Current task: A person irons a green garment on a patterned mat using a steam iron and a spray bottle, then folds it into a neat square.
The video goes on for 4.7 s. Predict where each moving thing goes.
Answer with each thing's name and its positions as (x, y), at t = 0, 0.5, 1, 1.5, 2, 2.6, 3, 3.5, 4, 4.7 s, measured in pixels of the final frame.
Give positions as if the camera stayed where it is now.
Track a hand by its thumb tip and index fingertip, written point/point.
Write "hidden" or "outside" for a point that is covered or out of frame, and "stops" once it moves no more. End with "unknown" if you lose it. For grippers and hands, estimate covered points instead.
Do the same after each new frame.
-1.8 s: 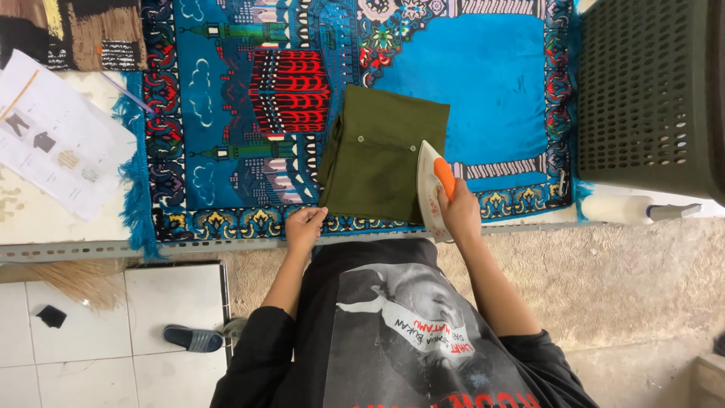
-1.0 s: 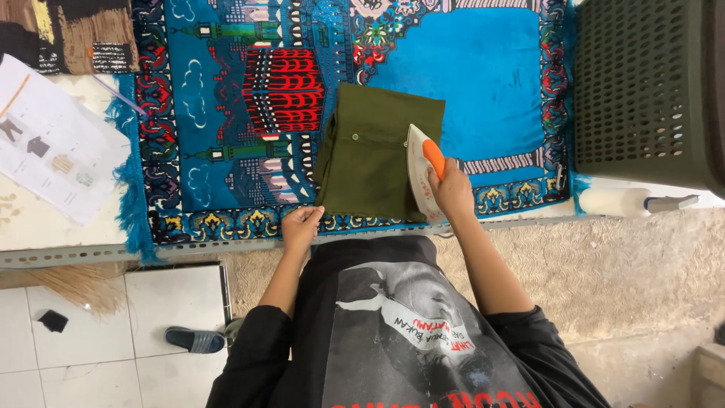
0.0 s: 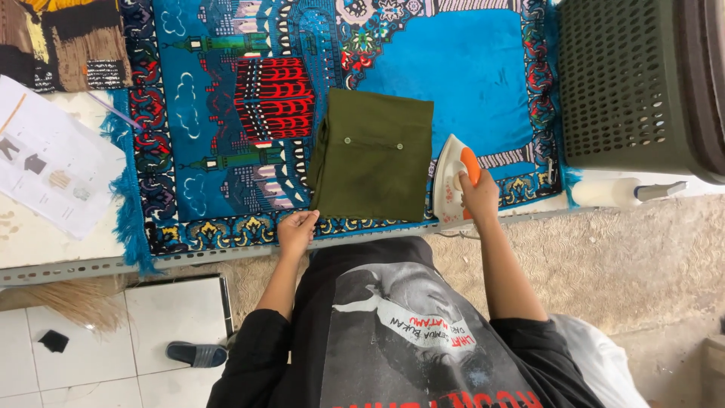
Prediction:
white iron with orange handle: (458, 181) (398, 189) (370, 175) (365, 177) (367, 178) (374, 181) (368, 181) (376, 178) (364, 179) (381, 180)
left hand: (317, 213)/(315, 215) (317, 212)/(315, 213) (316, 215)/(314, 216) (338, 159)/(337, 136) (333, 155)/(336, 137) stops
right hand: (460, 173)/(468, 177) (398, 192)/(405, 186) (367, 177)/(375, 177) (364, 176)/(375, 178) (366, 180)/(373, 182) (372, 183)/(380, 189) (365, 182)/(378, 186) (378, 177)/(384, 183) (362, 180)/(375, 187) (377, 181)/(388, 190)

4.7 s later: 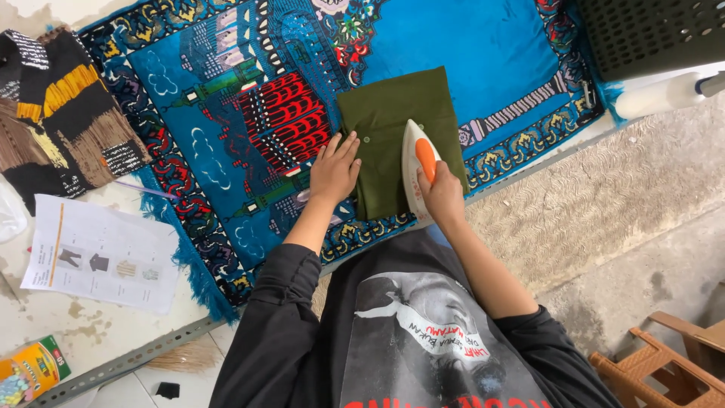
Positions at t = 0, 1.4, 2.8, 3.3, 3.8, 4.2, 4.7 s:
white iron with orange handle: (421, 169) (411, 174) (399, 187) (436, 180) (443, 175) (417, 181) (392, 183)
left hand: (359, 162)/(358, 141) (358, 163)/(358, 140) (358, 162)/(357, 140) (358, 162)/(358, 140) (359, 163)/(359, 140) (357, 164)/(358, 140) (359, 188)/(350, 194)
right hand: (418, 172)/(431, 176) (411, 168)/(418, 178) (395, 195)/(412, 191) (430, 184)/(448, 189) (438, 180)/(454, 184) (420, 188)/(427, 180) (389, 185)/(402, 182)

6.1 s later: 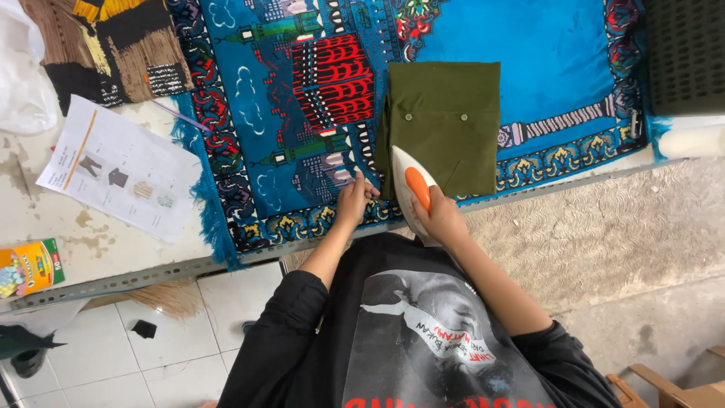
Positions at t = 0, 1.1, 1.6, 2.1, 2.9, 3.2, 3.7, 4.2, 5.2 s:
white iron with orange handle: (417, 193) (472, 190) (482, 184) (463, 203) (476, 188) (487, 223) (436, 159) (425, 179) (417, 186)
left hand: (359, 172)/(378, 191) (392, 189)/(385, 189) (394, 192)/(384, 189) (387, 195)/(385, 193) stops
right hand: (413, 205)/(426, 201) (485, 204)/(473, 191) (501, 196)/(493, 188) (477, 220)/(466, 212) (472, 202)/(483, 193) (489, 238)/(489, 225) (442, 165)/(444, 152) (431, 188)/(436, 178) (423, 197)/(430, 186)

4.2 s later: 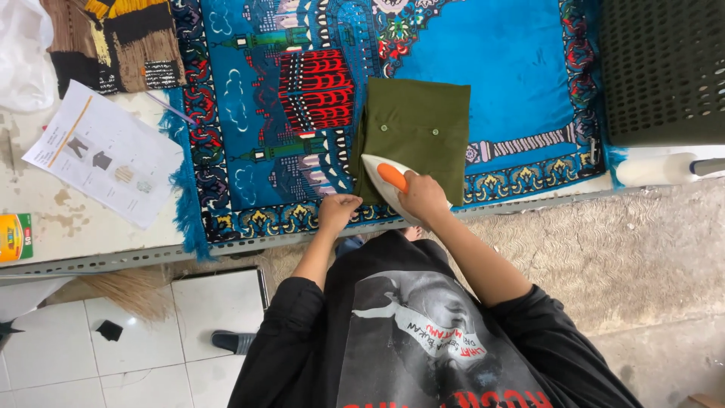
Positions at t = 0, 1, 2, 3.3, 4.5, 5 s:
white iron with orange handle: (397, 186) (389, 192) (385, 167) (434, 212) (575, 124) (562, 143)
left hand: (359, 200)/(359, 198) (357, 202)/(358, 199) (356, 200)/(358, 198) (357, 190)/(345, 188) (346, 203)/(346, 203) (267, 181)/(271, 180)
right hand: (400, 194)/(407, 186) (393, 202)/(401, 193) (383, 174)/(394, 166) (442, 225)/(444, 217) (570, 132)/(589, 132) (535, 150)/(564, 158)

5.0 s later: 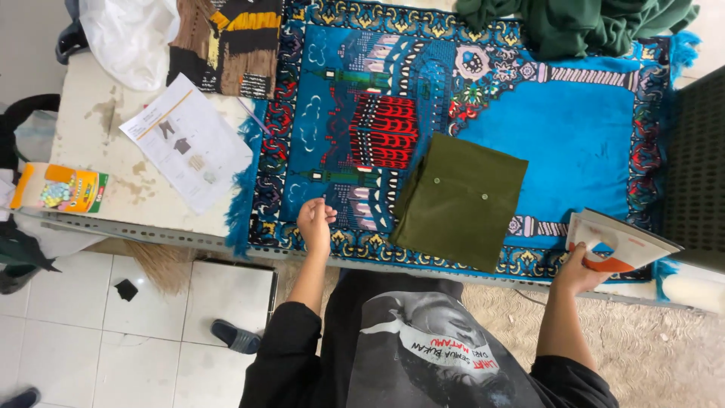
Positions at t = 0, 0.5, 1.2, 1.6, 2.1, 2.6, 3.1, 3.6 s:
folded brown, black and yellow patterned shirt: (229, 43) (229, 43) (224, 24) (228, 21) (266, 33) (351, 107) (385, 144) (441, 194)
left hand: (321, 201)/(324, 200) (251, 103)/(255, 107) (262, 75)/(266, 84) (254, 72)/(261, 83) (252, 82)/(272, 86) (293, 122)/(326, 113) (332, 138)/(356, 124) (379, 188)/(396, 167)
right hand: (585, 242)/(613, 258) (491, 240)/(514, 245) (288, 113)/(296, 117) (271, 60)/(275, 72) (312, 53)/(312, 57) (412, 136)/(403, 131) (425, 166)/(447, 155) (477, 225)/(501, 212)

